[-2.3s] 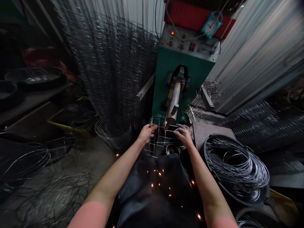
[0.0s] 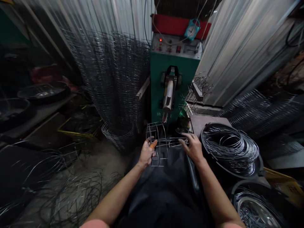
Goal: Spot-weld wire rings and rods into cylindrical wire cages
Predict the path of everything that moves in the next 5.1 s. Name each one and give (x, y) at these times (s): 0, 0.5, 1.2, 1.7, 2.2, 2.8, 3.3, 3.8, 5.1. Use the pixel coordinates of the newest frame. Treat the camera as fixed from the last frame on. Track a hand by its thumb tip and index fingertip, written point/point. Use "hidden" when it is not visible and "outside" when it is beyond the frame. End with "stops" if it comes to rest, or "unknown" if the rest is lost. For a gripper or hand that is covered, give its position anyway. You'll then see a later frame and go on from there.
cylindrical wire cage with handle: (159, 144) (158, 140) (160, 134) (160, 133) (160, 134) (159, 129) (159, 129) (160, 129) (154, 144)
left hand: (157, 141)/(153, 138) (156, 132)/(152, 130) (159, 125)/(154, 122) (160, 124)/(156, 122) (159, 123)/(155, 124) (158, 122)/(153, 121) (158, 120)/(153, 120) (158, 119)/(154, 119) (137, 138)/(139, 135)
right hand: (179, 141)/(180, 137) (173, 130)/(174, 131) (171, 122)/(172, 125) (171, 121)/(172, 123) (177, 127)/(181, 130) (170, 123)/(175, 125) (169, 121)/(174, 123) (169, 121)/(173, 122) (184, 132)/(185, 132)

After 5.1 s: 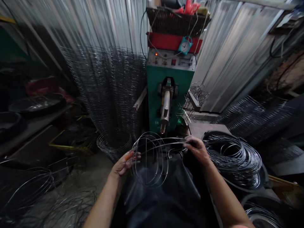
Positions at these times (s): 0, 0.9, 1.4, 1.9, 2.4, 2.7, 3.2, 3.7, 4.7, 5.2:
cylindrical wire cage with handle: (152, 158) (161, 192) (160, 199) (158, 193) (159, 191) (161, 190) (161, 189) (158, 190) (155, 186) (155, 185)
left hand: (134, 153)/(136, 148) (152, 138)/(154, 130) (155, 137)/(156, 133) (155, 138)/(157, 134) (152, 138)/(158, 132) (153, 137)/(158, 132) (155, 136)/(159, 133) (153, 136)/(158, 132) (132, 197)/(142, 199) (134, 192)/(140, 192)
right hand: (183, 145)/(185, 145) (186, 142)/(182, 134) (179, 140)/(175, 137) (173, 141)/(168, 135) (169, 138)/(166, 134) stops

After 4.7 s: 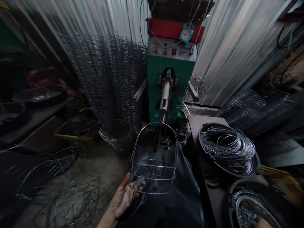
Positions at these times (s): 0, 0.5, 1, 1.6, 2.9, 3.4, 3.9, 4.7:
cylindrical wire cage with handle: (153, 170) (154, 169) (145, 172) (148, 156) (147, 157) (149, 151) (149, 145) (149, 144)
short metal rod: hidden hidden (217, 168) (168, 135) (165, 136) (164, 130) hidden hidden
left hand: (133, 177)/(141, 180) (134, 174)/(140, 174) (136, 174)/(134, 174) (144, 160)/(141, 161) (162, 143)/(160, 138) (162, 136)/(158, 134) (162, 128)/(158, 127) (160, 126)/(156, 126)

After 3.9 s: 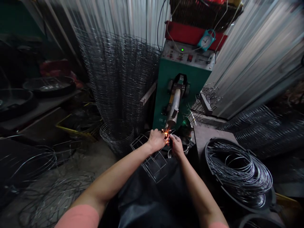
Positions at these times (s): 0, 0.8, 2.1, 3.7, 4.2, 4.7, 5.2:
cylindrical wire cage with handle: (150, 157) (150, 155) hidden (153, 170) (149, 170) (151, 169) (152, 166)
short metal rod: hidden hidden hidden hidden hidden (177, 149) (174, 143)
right hand: (169, 134)/(169, 137) (168, 161)/(164, 161) outside (241, 216)/(237, 212) (190, 195)/(189, 196) (177, 149)/(175, 154) (174, 144)/(173, 149)

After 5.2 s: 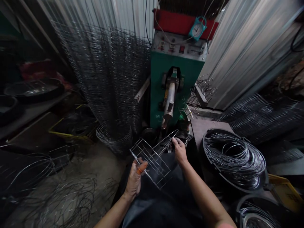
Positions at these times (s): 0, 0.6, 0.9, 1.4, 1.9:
cylindrical wire cage with handle: (152, 162) (150, 155) (150, 154) (148, 151) (147, 154)
short metal rod: (171, 137) (166, 131) hidden hidden hidden
left hand: (144, 164)/(141, 160) (144, 155)/(140, 155) (145, 151)/(142, 152) (144, 152)/(139, 153) (142, 151)/(139, 152)
right hand: (172, 138)/(172, 143) (168, 131)/(168, 136) (167, 128)/(167, 133) (167, 152)/(165, 153) (166, 152)/(164, 155)

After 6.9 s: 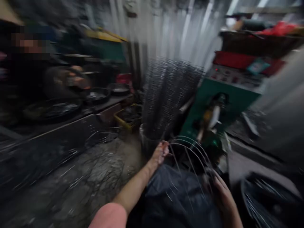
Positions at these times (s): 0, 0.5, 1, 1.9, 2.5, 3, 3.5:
cylindrical wire cage: (189, 171) (187, 166) (185, 162) (196, 172) (195, 169) (191, 167) (186, 155)
curved wire handle: hidden hidden hidden outside outside outside (200, 154)

